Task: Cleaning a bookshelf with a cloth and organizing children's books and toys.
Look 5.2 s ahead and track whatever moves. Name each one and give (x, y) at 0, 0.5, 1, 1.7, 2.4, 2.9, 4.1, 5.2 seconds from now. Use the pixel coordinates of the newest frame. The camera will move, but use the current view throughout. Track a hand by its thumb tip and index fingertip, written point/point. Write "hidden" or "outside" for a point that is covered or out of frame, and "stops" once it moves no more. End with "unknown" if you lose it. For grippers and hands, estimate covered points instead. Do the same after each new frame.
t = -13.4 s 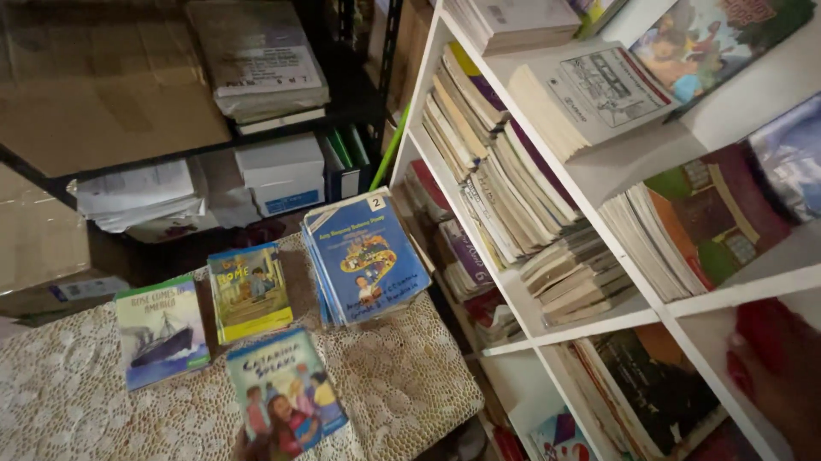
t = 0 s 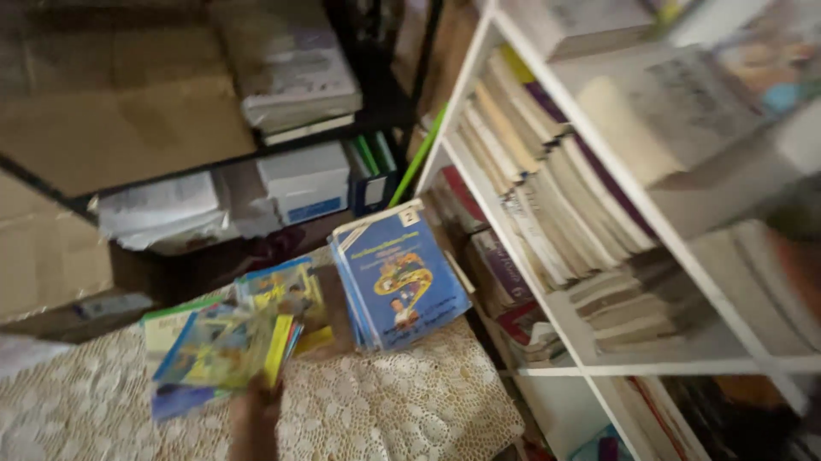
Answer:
book stack with yellow Home cover: (224, 348) (424, 428) outside outside outside stops

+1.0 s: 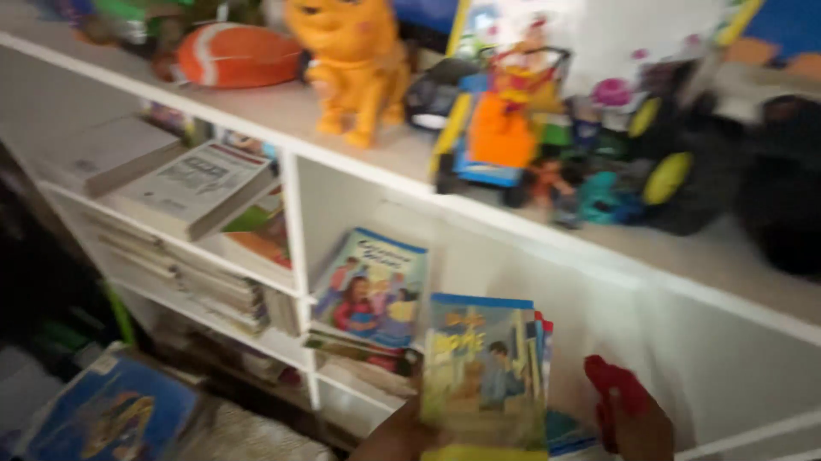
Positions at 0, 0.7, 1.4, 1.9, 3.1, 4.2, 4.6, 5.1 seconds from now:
red cleaning cloth: (616, 391) (632, 357) (534, 238) (408, 136) (466, 286) (545, 343) (575, 355) (412, 339)
orange toy tiger: (349, 61) (349, 61) (413, 31) outside (375, 35) (354, 38) stops
book stack with yellow Home cover: (485, 371) (601, 386) (608, 372) stops
Catarina Speaks book: (375, 288) (375, 288) (375, 288) (375, 288) (375, 288) (387, 285) (468, 330) (484, 324)
stack of thin children's books: (366, 336) (366, 336) (366, 336) (366, 336) (366, 336) (372, 334) (459, 378) (483, 373)
left hand: (471, 430)/(469, 368) (593, 406)/(553, 379) (426, 78)/(370, 18) outside (396, 100)/(343, 32) (338, 302)/(334, 285) (416, 335)/(416, 319) (405, 352)/(399, 350)
right hand: (615, 387)/(601, 363) (627, 357)/(631, 325) (517, 249)/(499, 244) (404, 121)/(417, 143) (473, 309)/(467, 269) (544, 334)/(537, 309) (577, 339)/(576, 324) (423, 357)/(414, 322)

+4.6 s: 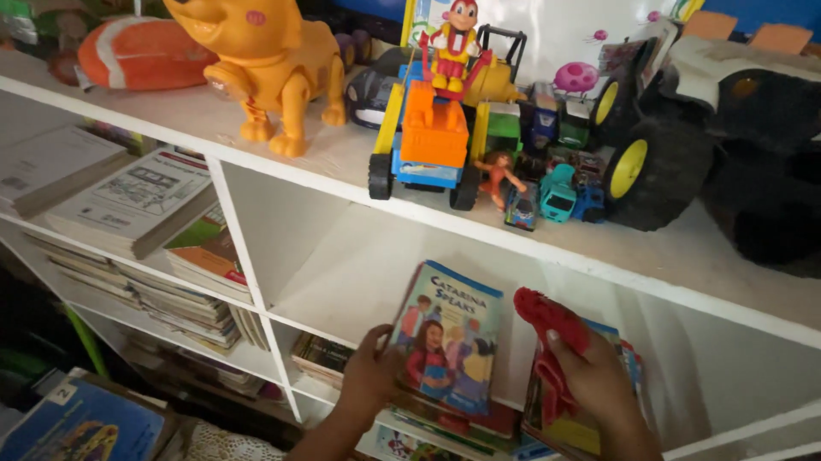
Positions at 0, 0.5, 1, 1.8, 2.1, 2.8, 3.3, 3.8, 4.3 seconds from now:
red cleaning cloth: (552, 343) (390, 359) (427, 297) (453, 287) (527, 292) (405, 327) (366, 277) (351, 272) (374, 267)
Catarina Speaks book: (446, 336) (461, 328) (461, 342) (446, 347) (439, 303) (403, 339) (334, 321) (338, 333) (331, 318)
stack of thin children's books: (443, 391) (464, 384) stops
left hand: (396, 351)/(394, 333) (387, 371)/(381, 369) (392, 361)/(387, 363) (389, 366)/(386, 359) (394, 339)/(399, 331) (409, 407)/(410, 402) (348, 383)/(346, 372) (359, 396)/(362, 384) (319, 376)/(327, 357)
right hand: (551, 327)/(548, 311) (404, 375)/(389, 341) (413, 340)/(419, 292) (450, 331)/(439, 283) (511, 280)/(512, 286) (422, 360)/(398, 320) (372, 279)/(356, 252) (337, 307)/(330, 272) (373, 279)/(357, 261)

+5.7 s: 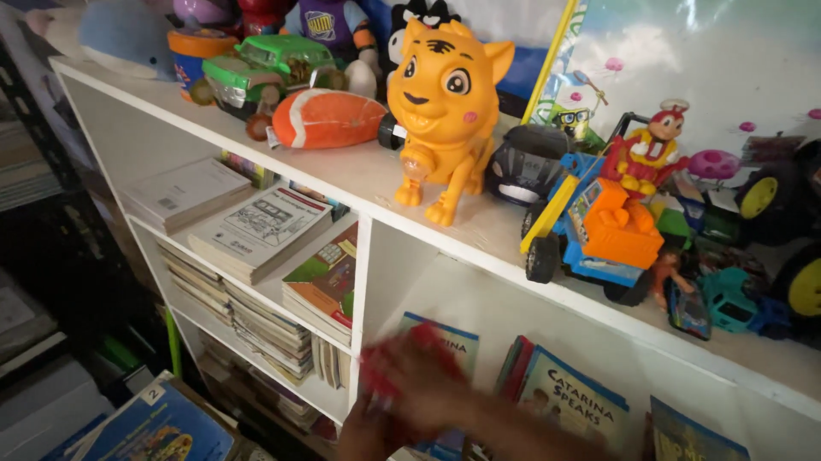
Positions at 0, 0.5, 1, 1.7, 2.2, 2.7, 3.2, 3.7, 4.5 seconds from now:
red cleaning cloth: (404, 361) (488, 298) (605, 378) (641, 399) (498, 400) (501, 401) (641, 401) (481, 423) (585, 362)
Catarina Speaks book: (436, 365) (415, 369) (441, 326) (432, 317) stops
Catarina Speaks book: (571, 407) (571, 407) (571, 407) (564, 415) (562, 427) (563, 419) (545, 380) (539, 396) (545, 400)
left hand: (396, 420)/(388, 404) (375, 406)/(375, 383) (414, 335)/(399, 308) (513, 449)/(490, 433) (459, 422)/(460, 408) (465, 432)/(465, 409) (477, 427)/(490, 403) outside/(490, 448) (500, 460)/(508, 446)
right hand: (394, 394)/(375, 353) (482, 291)/(479, 293) (616, 341)/(607, 340) (649, 379)/(649, 356) (486, 426)/(475, 375) (493, 424)/(487, 387) (624, 385)/(630, 407) (491, 431)/(473, 394) (585, 376)/(570, 340)

